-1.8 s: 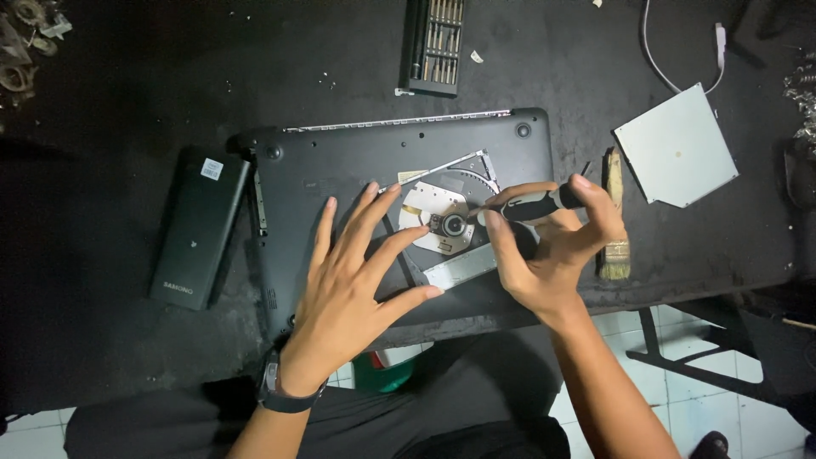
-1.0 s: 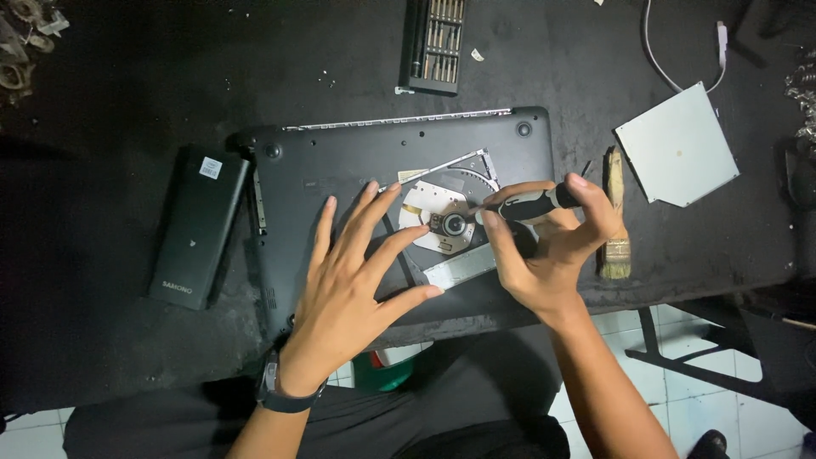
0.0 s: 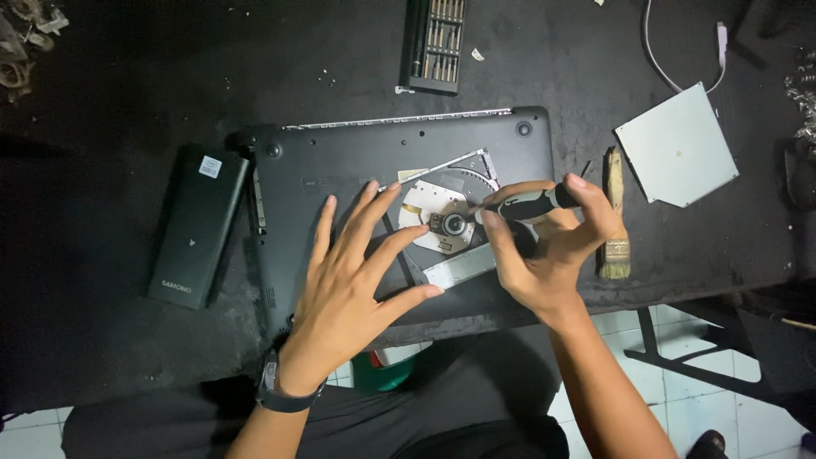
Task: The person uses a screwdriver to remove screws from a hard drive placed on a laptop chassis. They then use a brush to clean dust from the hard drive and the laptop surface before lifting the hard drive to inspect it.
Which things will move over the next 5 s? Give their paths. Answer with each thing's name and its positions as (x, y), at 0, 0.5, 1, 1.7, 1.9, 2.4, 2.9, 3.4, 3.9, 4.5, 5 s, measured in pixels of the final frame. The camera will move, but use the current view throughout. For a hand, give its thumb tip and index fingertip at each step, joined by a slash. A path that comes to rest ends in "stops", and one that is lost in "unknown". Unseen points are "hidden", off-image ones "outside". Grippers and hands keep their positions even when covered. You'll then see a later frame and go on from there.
black and white screwdriver: (524, 205) (523, 206) (526, 206) (520, 208) (518, 207) (532, 203) (525, 204) (512, 216) stops
right hand: (496, 209)/(566, 189) (496, 211)/(564, 188) (497, 210)/(571, 193) (494, 211)/(562, 197) (490, 213)/(560, 191) (501, 207)/(568, 193) (496, 211)/(568, 195) (480, 224)/(557, 203) (472, 214)/(544, 205) stops

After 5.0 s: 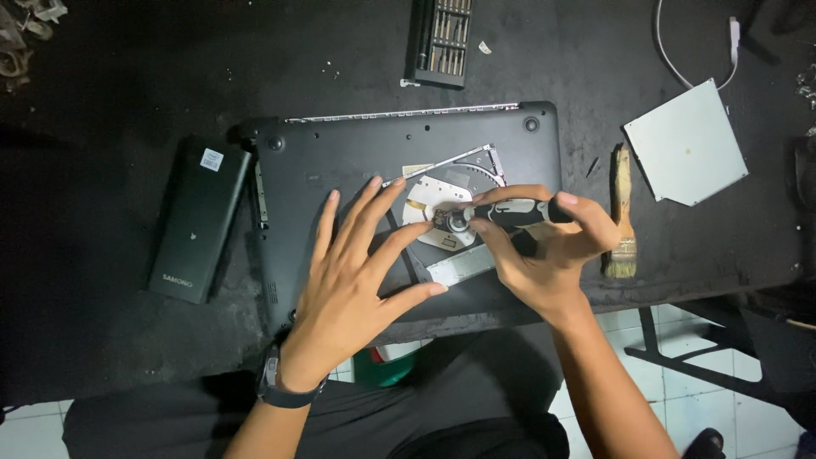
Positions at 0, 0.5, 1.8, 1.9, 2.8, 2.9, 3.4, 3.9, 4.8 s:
black and white screwdriver: (513, 212) (675, 219) (533, 200) (538, 199) (609, 204) (601, 199) (580, 177) stops
wooden-handled paintbrush: (624, 212) (624, 212) (624, 212) (624, 212) (624, 212) (624, 212) (624, 202) (567, 212) (523, 218)
opened slim optical disc drive: (450, 218) (450, 223) (451, 242) (452, 237) stops
left hand: (442, 287)/(429, 229) (449, 308)/(429, 214) stops
right hand: (479, 210)/(554, 203) (632, 203)/(772, 223) (513, 230)/(485, 182) (512, 232)/(485, 182) (574, 237)/(563, 179) (579, 229)/(573, 177) (610, 211)/(642, 226) (546, 220)/(547, 210) (496, 212)/(503, 212)

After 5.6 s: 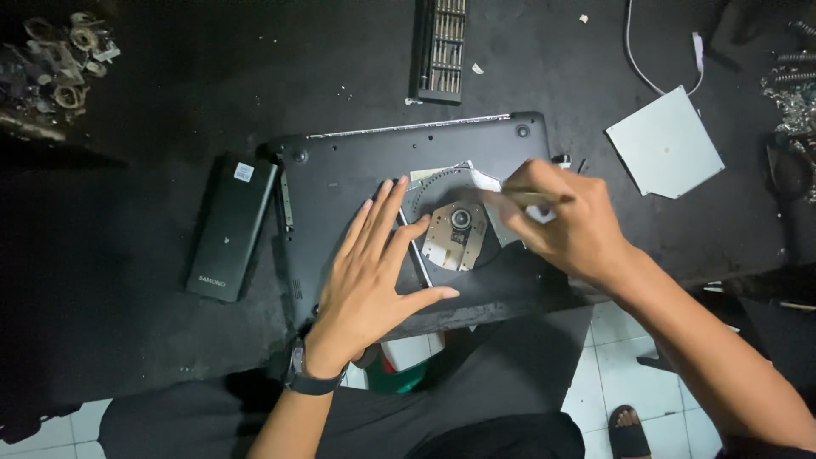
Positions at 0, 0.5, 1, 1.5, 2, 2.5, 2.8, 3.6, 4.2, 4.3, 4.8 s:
wooden-handled paintbrush: (516, 198) (510, 196) (518, 196) (509, 197) (504, 193) (503, 197) (515, 189) (501, 198) (517, 188) (509, 192) (679, 130)
left hand: (456, 295)/(430, 222) (456, 294)/(426, 234) (457, 293)/(425, 235) (459, 295)/(422, 241) (456, 294)/(429, 230) (458, 294)/(427, 233) (458, 294)/(424, 234) (457, 296)/(424, 233) (458, 294)/(424, 237) (457, 294)/(424, 237) (456, 295)/(431, 219)
right hand: (498, 207)/(498, 203) (488, 193)/(484, 200) (482, 197)/(497, 197) (476, 212)/(491, 199) (483, 201)/(493, 205) (481, 201)/(495, 198) (474, 200)/(489, 199) (480, 203)/(487, 204) (484, 200)/(491, 199) (487, 194)/(497, 201) (704, 106)/(704, 124)

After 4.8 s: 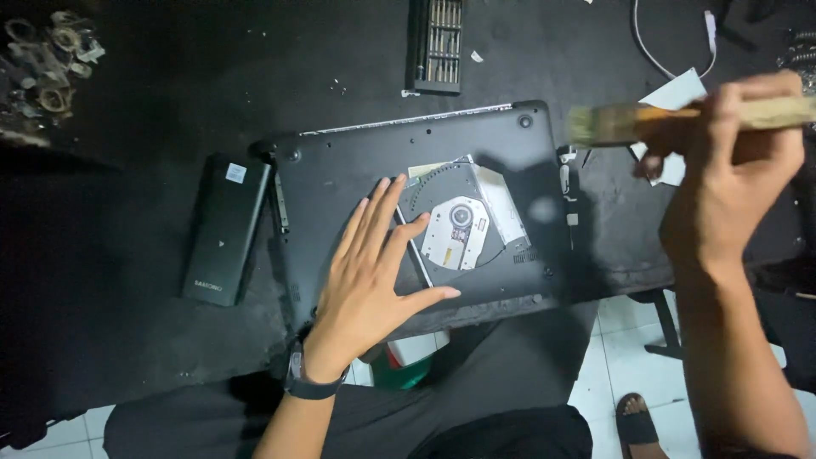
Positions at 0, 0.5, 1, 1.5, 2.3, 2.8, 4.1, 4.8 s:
black and white screwdriver: (569, 190) (569, 190) (569, 190) (569, 190) (631, 160) (534, 211) (518, 222) (517, 224)
wooden-handled paintbrush: (695, 119) (633, 183) (620, 181) stops
left hand: (457, 293)/(429, 216) (461, 290)/(424, 191) (460, 290)/(444, 204) (455, 290)/(467, 236) (456, 288)/(465, 245) (454, 284)/(465, 248) (451, 283)/(456, 258) (448, 281)/(445, 214)
right hand: (721, 88)/(720, 107) (611, 204)/(653, 180) (600, 240)/(626, 181) (566, 200)/(594, 204) (622, 197)/(625, 184) (507, 218)/(526, 199) (498, 231)/(517, 208) (495, 234)/(515, 211)

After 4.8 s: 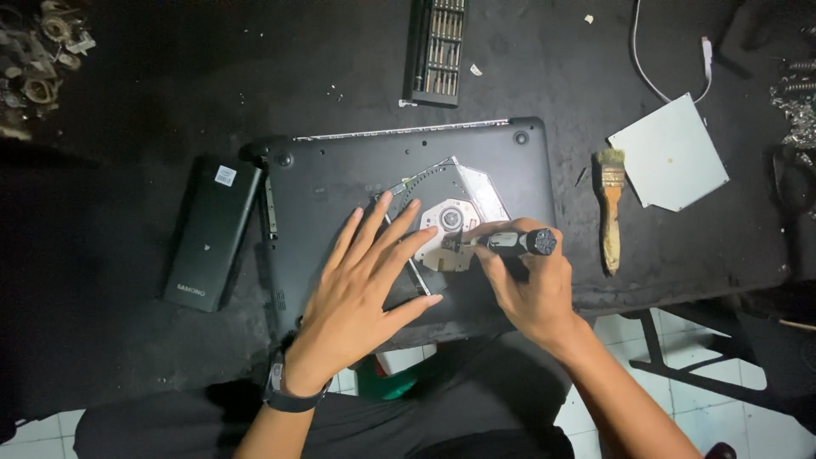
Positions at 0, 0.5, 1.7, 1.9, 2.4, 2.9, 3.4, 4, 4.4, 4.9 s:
black and white screwdriver: (507, 242) (518, 233) (541, 281) (538, 277) (537, 278) (535, 278) (532, 283) (530, 288) (531, 287) (535, 284)
right hand: (485, 251)/(507, 229) (494, 239)/(518, 220) (510, 280)/(524, 266) (507, 278)/(522, 264) (507, 280)/(523, 264) (506, 285)/(516, 266) (503, 288)/(510, 269) (500, 295)/(508, 273) (501, 293)/(508, 272) (503, 287)/(517, 267)

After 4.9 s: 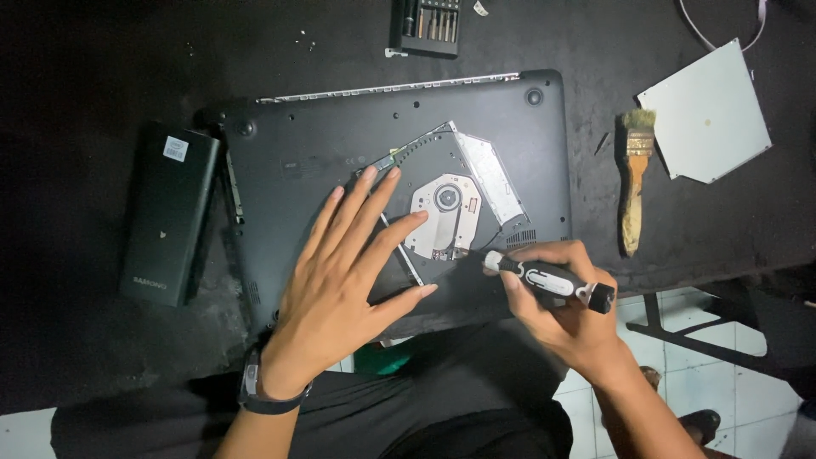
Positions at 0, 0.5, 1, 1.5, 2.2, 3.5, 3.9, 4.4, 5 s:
black and white screwdriver: (543, 278) (526, 272) (522, 220) (511, 255) (508, 224) (503, 208) (487, 260) (491, 244) (493, 229)
right hand: (506, 280)/(523, 257) (486, 277)/(504, 250) (487, 237)/(497, 203) (479, 271)/(490, 236) (475, 247)/(485, 213) (473, 225)/(513, 183) (459, 266)/(469, 241) (461, 249)/(474, 227) (463, 238)/(480, 219)

